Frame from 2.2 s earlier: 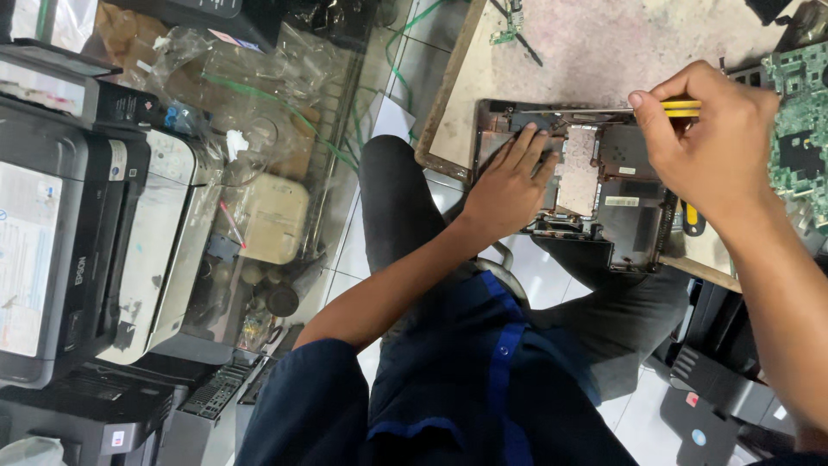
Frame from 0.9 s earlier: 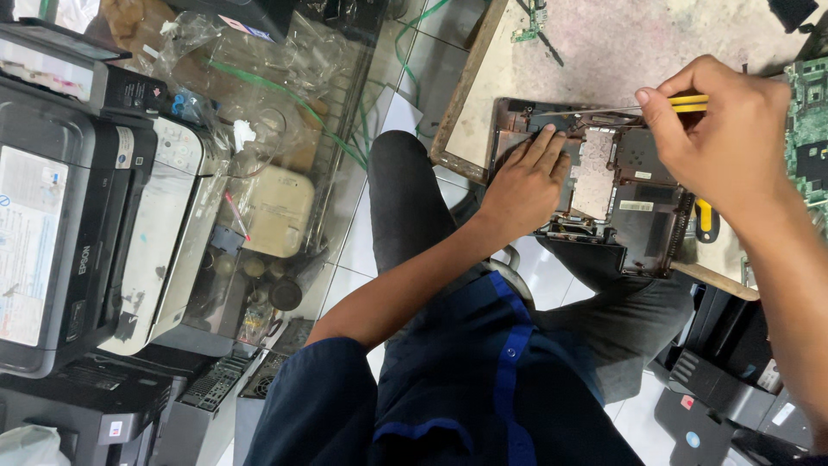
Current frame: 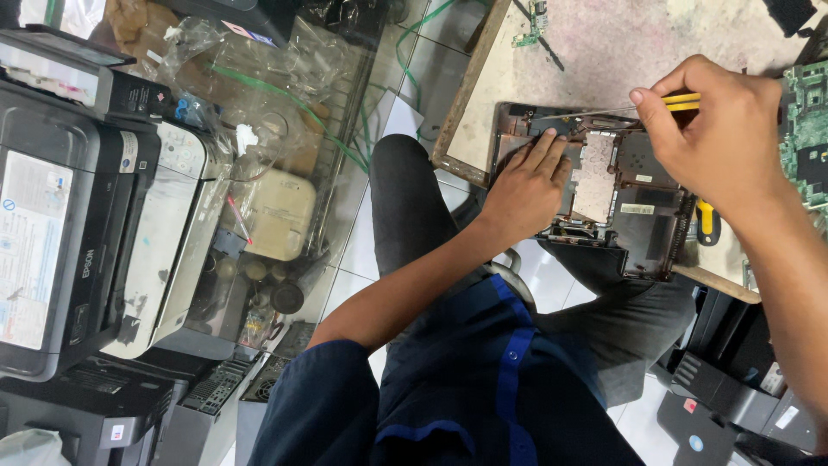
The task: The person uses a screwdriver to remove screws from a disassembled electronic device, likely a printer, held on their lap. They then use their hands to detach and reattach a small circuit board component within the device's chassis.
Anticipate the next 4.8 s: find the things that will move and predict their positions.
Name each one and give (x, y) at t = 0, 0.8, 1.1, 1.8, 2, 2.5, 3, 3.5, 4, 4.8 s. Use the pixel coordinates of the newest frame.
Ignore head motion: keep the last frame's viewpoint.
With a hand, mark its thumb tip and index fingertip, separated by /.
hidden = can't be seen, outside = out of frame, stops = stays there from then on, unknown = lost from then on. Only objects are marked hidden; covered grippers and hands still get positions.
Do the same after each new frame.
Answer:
thin yellow-handled screwdriver: (626, 110) (624, 107) (618, 106) (603, 87) (587, 83) (611, 74) (615, 83) (597, 85) (603, 86) (610, 86)
black laptop bottom chassis: (587, 189) (591, 192) (596, 195) (612, 199) (608, 202) (610, 204) (600, 206) (590, 206) (586, 209) (596, 209)
left hand: (557, 182)/(565, 160) (560, 170)/(567, 155) (556, 131)/(567, 104) (582, 103)/(577, 104) (581, 111)/(569, 115) (569, 97)/(561, 108) (585, 111)/(567, 122) (583, 106)/(552, 113) (592, 104)/(555, 115) (580, 110)/(560, 123)
right hand: (638, 91)/(661, 102) (631, 91)/(653, 101) (627, 97)/(648, 101) (612, 90)/(596, 85) (597, 82)/(609, 89) (601, 64)/(645, 66) (605, 91)/(598, 66) (599, 79)/(626, 76) (604, 74)/(654, 72) (597, 83)/(633, 87)

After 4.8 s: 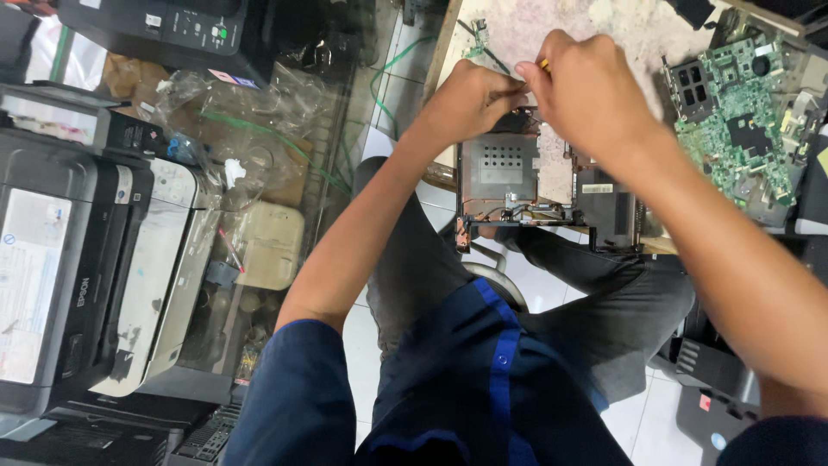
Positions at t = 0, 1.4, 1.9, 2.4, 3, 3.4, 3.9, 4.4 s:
thin yellow-handled screwdriver: (538, 70) hidden hidden (575, 111) (619, 123) (625, 133) (622, 132) (616, 62)
black laptop bottom chassis: (550, 183) (559, 186) (550, 165) (559, 164) (564, 161) (567, 160) (569, 161) (562, 161)
left hand: (520, 98)/(506, 111) (513, 102)/(503, 114) (488, 117)/(493, 94) (467, 144)/(494, 132) (473, 140)/(490, 135) (463, 135)/(479, 122) (461, 132)/(481, 118) (471, 37)/(481, 18)
right hand: (527, 69)/(557, 69) (510, 80)/(544, 69) (521, 105)/(550, 88) (587, 116)/(602, 106) (629, 144)/(617, 136) (633, 154)/(618, 144) (628, 159)/(615, 147) (621, 99)/(603, 72)

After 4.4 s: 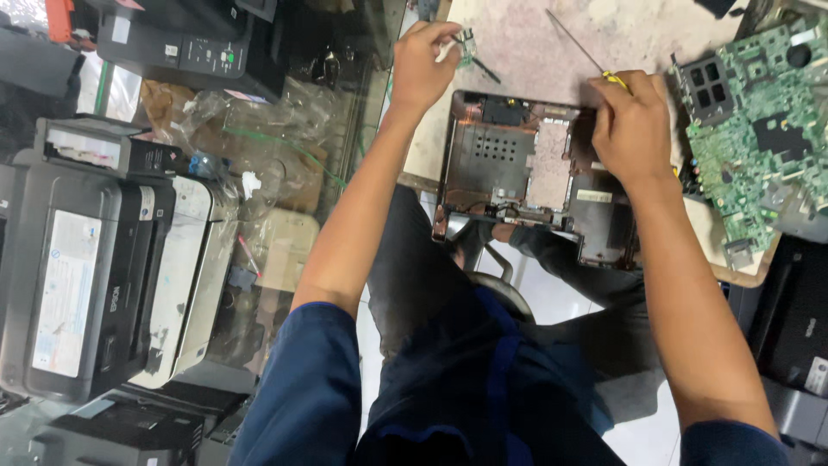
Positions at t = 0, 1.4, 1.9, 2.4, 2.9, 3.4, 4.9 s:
thin yellow-handled screwdriver: (600, 70) (579, 77) stops
black laptop bottom chassis: (543, 179) (543, 179) (543, 179) (542, 166) (550, 165) (550, 151) (550, 157)
small green circuit board: (464, 49) (523, 54) (499, 126) (470, 163) (519, 163) (521, 152) (427, 195)
left hand: (454, 48)/(463, 29) (543, 74)/(541, 15) (497, 144)/(493, 114) (435, 183)/(433, 181) (442, 187)/(431, 196) (444, 164)/(448, 140) (427, 215)/(421, 203)
right hand: (612, 107)/(590, 80) (558, 78)/(552, 57) (512, 125)/(520, 108) (485, 150)/(481, 140) (534, 145)/(534, 143) (542, 151)/(538, 136) (449, 175)/(442, 173)

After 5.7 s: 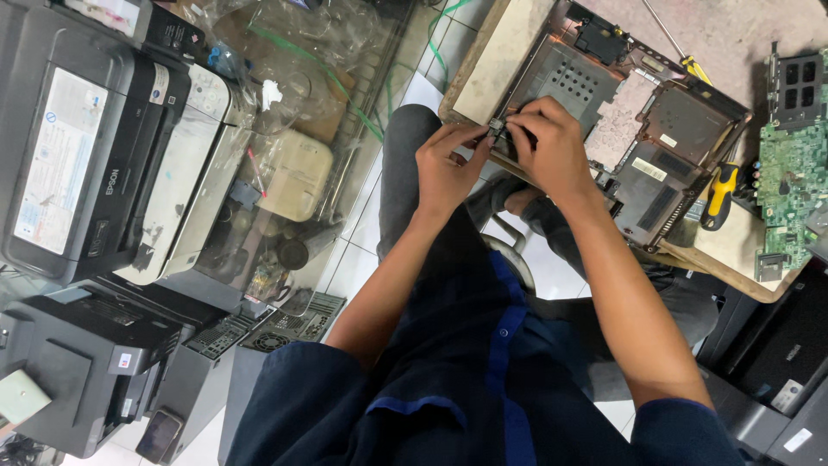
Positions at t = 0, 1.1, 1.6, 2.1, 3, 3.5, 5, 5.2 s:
left hand: (486, 136)/(487, 125) (487, 136)/(481, 125) (492, 144)/(479, 121) (486, 134)/(482, 122) (487, 128)/(489, 117) (490, 165)/(490, 113) (493, 147)/(504, 130) (495, 144)/(505, 131)
right hand: (510, 122)/(506, 122) (516, 129)/(510, 126) (521, 129)/(507, 124) (521, 130)/(509, 126) (516, 126)/(510, 116) (524, 135)/(511, 119) (521, 125)/(509, 120) (521, 124)/(515, 121)

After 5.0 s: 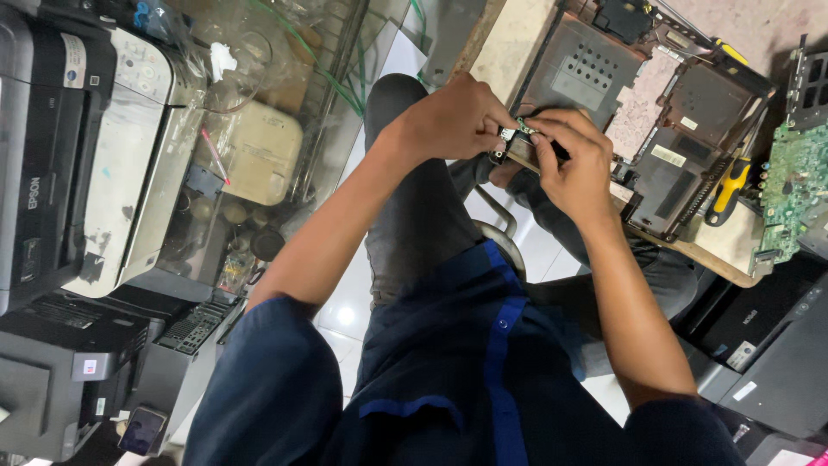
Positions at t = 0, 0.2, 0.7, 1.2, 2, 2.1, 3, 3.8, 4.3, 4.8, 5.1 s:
small green circuit board: (515, 131) (516, 129) (518, 129) (517, 130) (517, 128) (516, 128) (520, 128) (500, 142) (499, 143) (519, 131) (521, 128)
left hand: (502, 148)/(514, 129) (503, 143)/(514, 127) (504, 157)/(511, 133) (507, 144)/(509, 122) (501, 146)/(500, 124) (505, 145)/(501, 125) (494, 121)/(505, 126) (500, 149)/(497, 141) (500, 146)/(499, 144) (501, 149)/(495, 127) (509, 139)/(494, 126)
right hand: (538, 130)/(525, 123) (538, 128)/(532, 125) (535, 139)/(543, 124) (535, 139)/(539, 125) (545, 135)/(538, 126) (544, 137)/(537, 127) (552, 132)/(542, 130) (516, 131)/(498, 133) (517, 136)/(507, 132) (570, 139)/(574, 122) (584, 143)/(585, 134)

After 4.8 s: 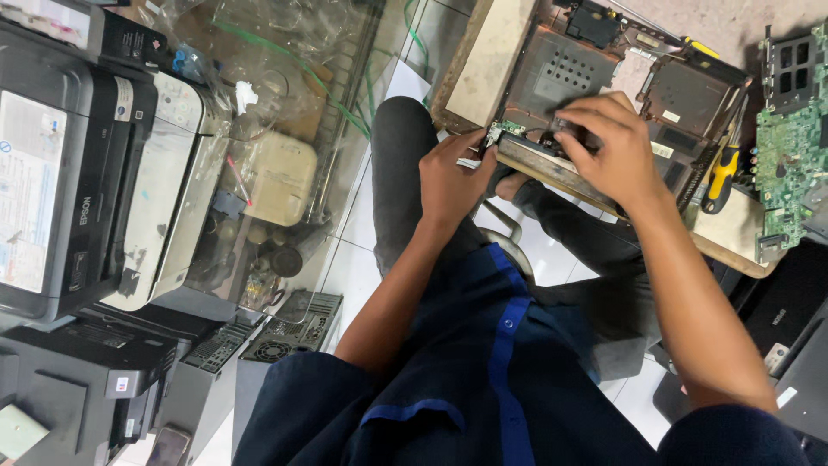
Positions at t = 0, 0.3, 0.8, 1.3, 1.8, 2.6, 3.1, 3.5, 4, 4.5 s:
small green circuit board: (506, 129) (507, 128) (507, 127) (506, 143) (500, 158) (497, 151) (501, 146) (501, 144) hidden hidden
left hand: (491, 148)/(484, 128) (497, 138)/(484, 129) (496, 137)/(486, 126) (495, 150)/(485, 134) (500, 159)/(494, 142) (492, 166)/(489, 136) (490, 158)/(487, 131) (494, 153)/(490, 130) (528, 166)/(524, 145) (519, 166)/(522, 146)
right hand: (554, 134)/(556, 117) (568, 136)/(567, 127) (568, 138)/(566, 133) (567, 154)/(566, 148) (560, 165)/(560, 162) (561, 160)/(561, 157) (562, 155)/(563, 154) stops

